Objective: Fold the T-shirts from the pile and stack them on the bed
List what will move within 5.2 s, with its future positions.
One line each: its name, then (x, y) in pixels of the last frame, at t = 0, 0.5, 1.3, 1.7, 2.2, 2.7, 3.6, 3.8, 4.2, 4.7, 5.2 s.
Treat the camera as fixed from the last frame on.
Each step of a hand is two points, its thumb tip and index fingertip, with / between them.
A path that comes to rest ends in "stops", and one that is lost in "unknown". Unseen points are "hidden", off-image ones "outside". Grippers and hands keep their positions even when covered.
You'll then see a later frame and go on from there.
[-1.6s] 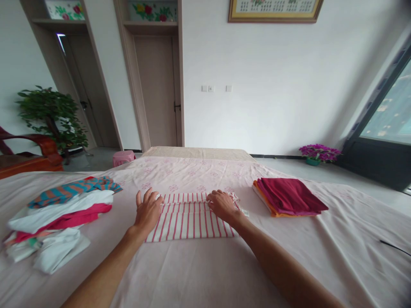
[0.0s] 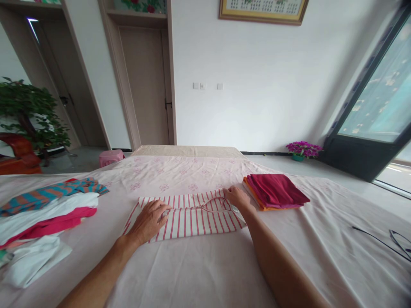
left hand: (166, 214)/(172, 211) (166, 215)/(172, 210) (167, 201)/(165, 210) (181, 203)/(179, 195) (158, 203)/(153, 195) (156, 207)/(163, 204) (147, 210)/(152, 212) (146, 211)/(152, 213) (150, 215)/(151, 215) (149, 213)/(149, 215) (175, 220)/(176, 206)
right hand: (224, 189)/(228, 194) (224, 189)/(227, 195) (219, 188)/(214, 186) (202, 204)/(205, 194) (213, 200)/(215, 191) (199, 201)/(196, 194) (197, 205)/(197, 208) (198, 205)/(198, 209) (194, 210)/(195, 211) (195, 206)/(196, 210) (189, 207)/(188, 208)

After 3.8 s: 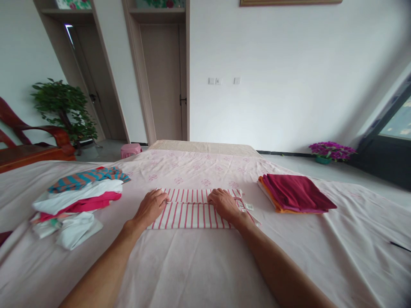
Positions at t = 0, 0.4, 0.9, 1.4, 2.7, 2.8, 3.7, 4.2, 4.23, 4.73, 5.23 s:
white T-shirt with red stripes: (195, 208) (195, 208) (195, 207) (196, 208) (195, 209) (193, 210) (195, 208) (208, 209) (208, 209) (214, 209) (213, 210)
left hand: (163, 201)/(168, 203) (167, 204)/(167, 205) (166, 203)/(166, 204) (189, 212)/(190, 199) (154, 198)/(146, 199) (157, 198)/(146, 199) (169, 200)/(165, 200) (189, 193)/(188, 190) (190, 193)/(190, 190) (204, 196)/(201, 193) (207, 198)/(207, 192)
right hand: (211, 200)/(211, 204) (208, 204)/(208, 206) (209, 201)/(210, 205) (203, 201)/(202, 202) (208, 207)/(210, 191) (196, 213)/(198, 196) (190, 220)/(191, 203) (221, 195)/(217, 186) (223, 194)/(218, 185) (226, 197)/(221, 187) (226, 196)/(222, 187)

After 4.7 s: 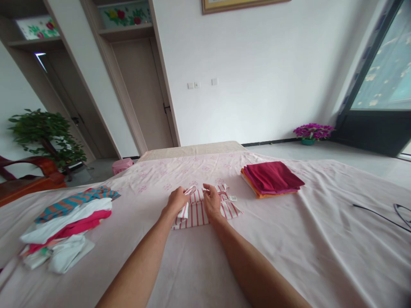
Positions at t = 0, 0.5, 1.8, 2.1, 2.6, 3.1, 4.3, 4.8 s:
white T-shirt with red stripes: (200, 207) (198, 208) (179, 211) (181, 211) (175, 210) stops
left hand: (189, 196)/(187, 194) (190, 198)/(191, 193) (157, 205)/(150, 195) (177, 204)/(176, 195) (200, 195)/(200, 193) (197, 189)/(198, 190) (205, 218)/(211, 210) (206, 223)/(208, 226)

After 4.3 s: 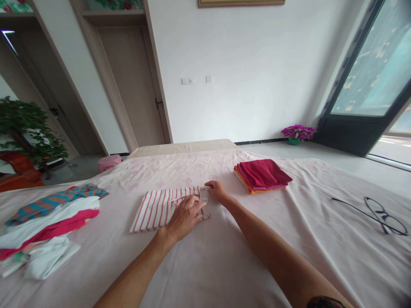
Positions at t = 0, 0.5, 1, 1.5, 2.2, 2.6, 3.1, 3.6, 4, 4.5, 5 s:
white T-shirt with red stripes: (170, 208) (169, 208) (170, 207) (169, 208) (167, 208) (167, 209) (165, 208) (167, 208) (165, 207) (165, 204) (183, 208)
left hand: (200, 214)/(206, 206) (201, 219)/(203, 222) (202, 220)/(205, 212) (201, 224)/(205, 211) (200, 225)/(204, 211) (198, 220)/(198, 206) (193, 219)/(198, 207) (144, 206)/(142, 205) (147, 209)/(149, 206) (152, 197)/(154, 189) (178, 195)/(174, 182)
right hand: (211, 191)/(205, 185) (216, 216)/(207, 213) (210, 216)/(210, 217) (210, 199)/(211, 199) (201, 202)/(195, 203) (206, 192)/(198, 186) (193, 193)/(191, 185) (176, 211)/(177, 199) (171, 211)/(173, 196) (167, 215)/(168, 201) (187, 179)/(184, 183)

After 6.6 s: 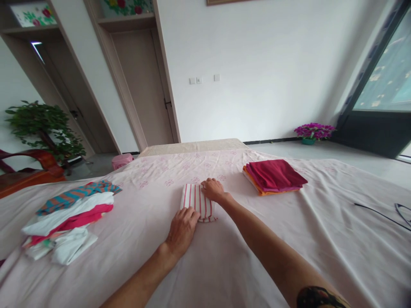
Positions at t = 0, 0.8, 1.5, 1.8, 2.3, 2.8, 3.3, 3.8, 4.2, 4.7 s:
white T-shirt with red stripes: (198, 202) (187, 201) (188, 198) (188, 199) (189, 199) stops
left hand: (194, 219)/(198, 221) (173, 229)/(172, 226) (177, 221)/(175, 215) (176, 220)/(174, 211) (178, 221)/(172, 213) (177, 223)/(173, 214) (176, 225)/(177, 215) (177, 224)/(179, 225) (178, 226)/(183, 228) (174, 223)/(181, 224)
right hand: (204, 188)/(202, 187) (194, 214)/(189, 209) (188, 215)/(187, 215) (188, 216)/(186, 216) (188, 224)/(179, 225) (188, 226)/(181, 226) (191, 219)/(184, 216) (190, 219)/(185, 220) (211, 206)/(203, 205) (215, 204)/(208, 204)

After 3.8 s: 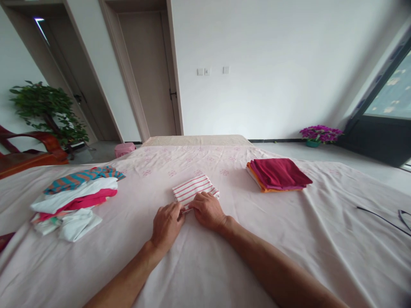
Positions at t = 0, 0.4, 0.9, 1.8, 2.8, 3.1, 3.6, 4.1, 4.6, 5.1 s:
white T-shirt with red stripes: (195, 190) (194, 192) (195, 192) (195, 206) (201, 206) (196, 204) stops
right hand: (194, 208)/(189, 209) (214, 198)/(206, 196) (219, 197)/(212, 196) (212, 186)/(209, 187) (220, 190)/(217, 186) (228, 212)/(223, 208) (223, 216)/(220, 214) (221, 213)/(216, 212) (222, 205)/(214, 202) (222, 206)/(213, 203)

